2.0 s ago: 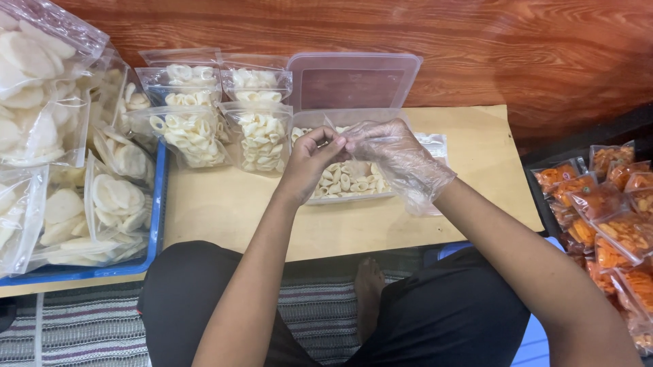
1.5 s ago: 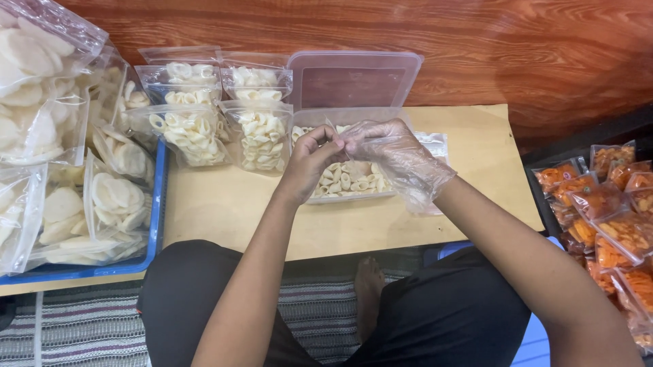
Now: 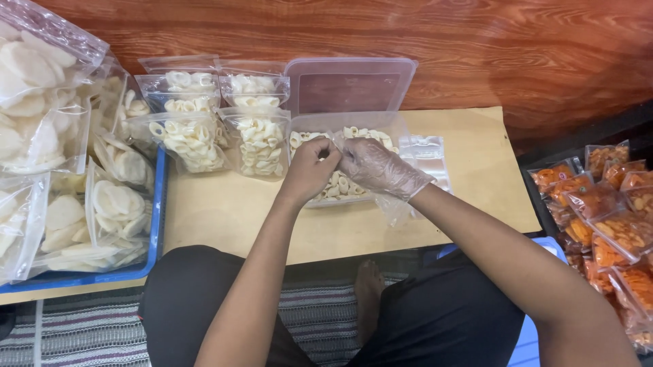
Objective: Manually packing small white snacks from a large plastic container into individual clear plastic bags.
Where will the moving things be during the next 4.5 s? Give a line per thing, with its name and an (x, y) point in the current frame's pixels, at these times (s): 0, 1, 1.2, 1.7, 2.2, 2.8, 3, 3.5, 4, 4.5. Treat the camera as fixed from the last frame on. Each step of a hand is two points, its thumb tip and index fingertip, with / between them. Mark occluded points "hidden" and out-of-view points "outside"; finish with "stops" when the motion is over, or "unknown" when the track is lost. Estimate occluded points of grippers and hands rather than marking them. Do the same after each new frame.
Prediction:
clear plastic zip bag: (336, 148) (334, 149) (333, 151) (336, 152) (332, 144) (338, 147) (340, 145) (337, 145) (343, 146) (350, 147)
left hand: (336, 156)/(339, 166) (336, 151)/(343, 161) (335, 151)/(340, 162) (335, 157)/(342, 172) (334, 146)/(341, 160) (338, 160)/(331, 173) (336, 162)/(329, 175) (338, 159)/(339, 164) (338, 157)/(336, 168) (341, 164)/(338, 170)
right hand: (341, 162)/(347, 166) (337, 158)/(342, 166) (341, 159)/(343, 163) (337, 167)/(343, 172) (338, 156)/(346, 163) (344, 168)/(348, 168) (345, 157)/(357, 157) (343, 162)/(354, 162) (352, 151)/(367, 152) (361, 146)/(371, 147)

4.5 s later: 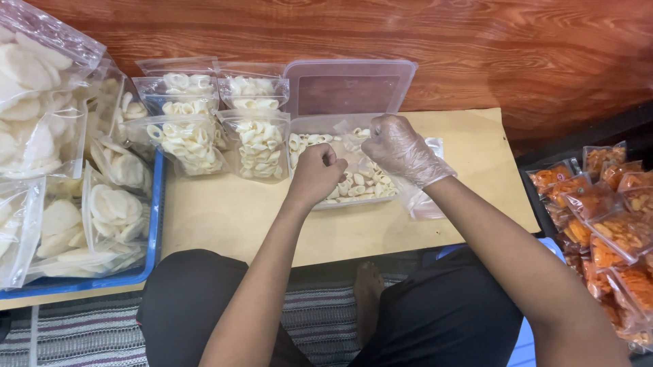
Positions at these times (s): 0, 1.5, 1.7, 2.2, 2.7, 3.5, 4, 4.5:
clear plastic zip bag: (350, 149) (346, 159) (337, 163) (317, 169) (317, 171) (317, 168) (319, 173) (304, 179)
left hand: (341, 165)/(338, 171) (362, 185)/(354, 125) (366, 188)/(360, 127) (362, 199)/(367, 143) (360, 206)/(357, 148) (352, 207)/(356, 134) (340, 214)/(342, 145) (354, 204)/(340, 145)
right hand: (361, 147)/(371, 148) (387, 140)/(382, 139) (366, 167)/(346, 159) (356, 178)/(345, 177) (349, 186)/(339, 180) (345, 193)/(332, 180) (351, 192)/(335, 177) (338, 177)/(327, 171)

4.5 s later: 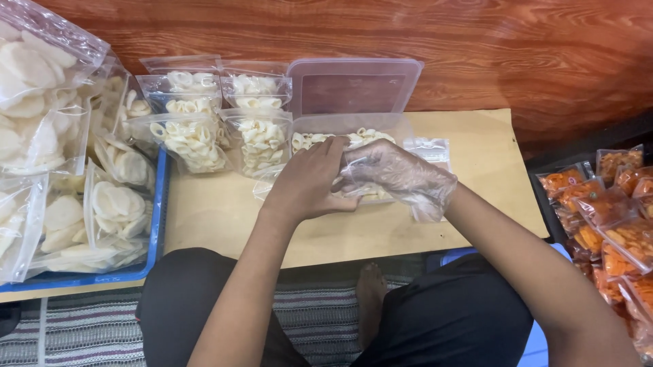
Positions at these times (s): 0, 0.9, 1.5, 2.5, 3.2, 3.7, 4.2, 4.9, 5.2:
clear plastic zip bag: (308, 179) (265, 195) (264, 196) (265, 194) (268, 193) (274, 188) (299, 174) stops
handful of white ring snacks: hidden hidden hidden hidden hidden (338, 163) (368, 156) stops
left hand: (357, 205)/(345, 146) (314, 208)/(294, 169) (314, 209)/(295, 168) (314, 206)/(296, 167) (316, 203)/(298, 164) (320, 200)/(303, 158) (349, 197)/(323, 139) (343, 191)/(326, 137) (339, 190)/(327, 137)
right hand: (342, 178)/(330, 172) (322, 208)/(307, 157) (319, 183)/(318, 164) (321, 178)/(321, 166) (342, 201)/(316, 164) (334, 178)/(326, 165) (358, 146)/(355, 134) (359, 196)/(341, 170) (362, 190)/(348, 173)

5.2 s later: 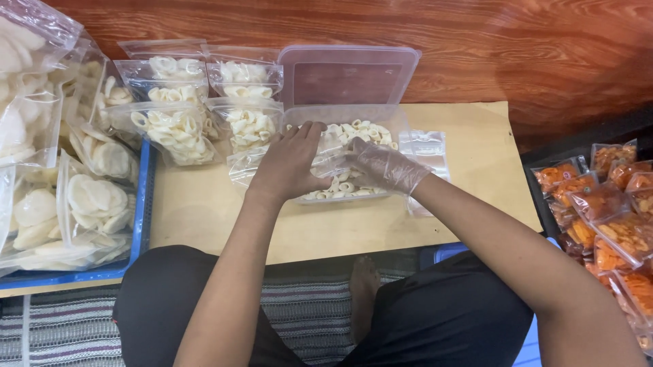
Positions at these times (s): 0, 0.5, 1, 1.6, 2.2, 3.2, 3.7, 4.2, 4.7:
clear plastic zip bag: (290, 163) (292, 161) (304, 163) stops
handful of white ring snacks: (362, 149) (361, 150) (360, 151) (350, 158) (345, 161) (337, 162) (337, 164) hidden hidden
left hand: (333, 184)/(321, 129) (337, 182)/(324, 128) (356, 188)/(334, 128) (354, 189)/(338, 132) (353, 185)/(334, 132) (353, 187)/(335, 131) (352, 184)/(335, 131) stops
right hand: (357, 183)/(343, 166) (355, 165)/(349, 142) (361, 158)/(349, 138) (357, 162)/(347, 151) (353, 156)/(344, 145) (347, 158)/(341, 149) (358, 160)/(342, 155) (357, 164)/(343, 157) (366, 166)/(351, 133)

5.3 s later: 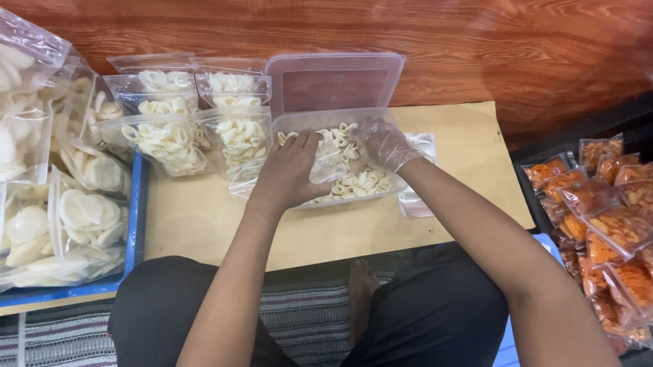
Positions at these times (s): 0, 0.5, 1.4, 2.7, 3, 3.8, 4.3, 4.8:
clear plastic zip bag: (289, 171) (284, 173) (277, 177) (276, 176) (277, 175) (298, 163) stops
handful of white ring snacks: hidden hidden hidden hidden (339, 164) (349, 138) (337, 149) (332, 150)
left hand: (335, 186)/(319, 139) (332, 189)/(314, 141) (328, 192)/(306, 145) (327, 191)/(306, 144) (326, 191)/(307, 144) (346, 177)/(317, 125) (342, 175)/(316, 123) (340, 173)/(316, 124)
right hand: (362, 156)/(349, 135) (343, 152)/(343, 132) (335, 164)/(324, 143) (346, 181)/(333, 160) (342, 177)/(335, 161) (348, 134)/(344, 122) (339, 144)/(331, 127) (343, 145)/(331, 126)

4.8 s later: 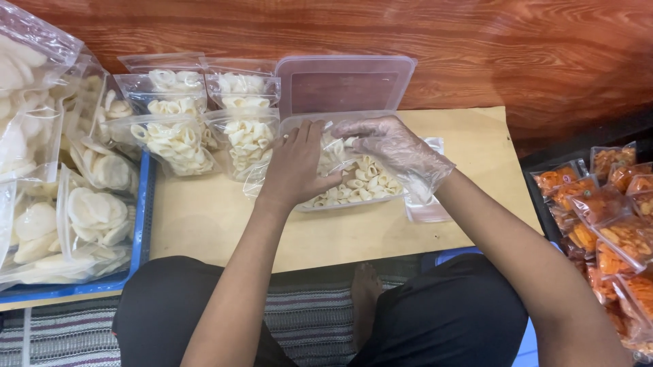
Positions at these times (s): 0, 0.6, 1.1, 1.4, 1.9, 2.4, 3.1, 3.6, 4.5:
handful of white ring snacks: hidden hidden hidden hidden hidden hidden (368, 138) (354, 138) (340, 153)
left hand: (346, 172)/(322, 122) (347, 177)/(325, 126) (352, 181)/(333, 129) (350, 183)/(333, 131) (347, 179)/(329, 130) (342, 178)/(328, 130) (348, 181)/(325, 128) (352, 178)/(328, 128) (342, 177)/(322, 127)
right hand: (350, 144)/(338, 125) (345, 149)/(339, 132) (345, 155)/(339, 144) (370, 144)/(354, 136) (372, 193)/(352, 155) (370, 186)/(352, 165) (363, 148)/(359, 138) (346, 153)/(345, 134) (343, 150)/(332, 135)

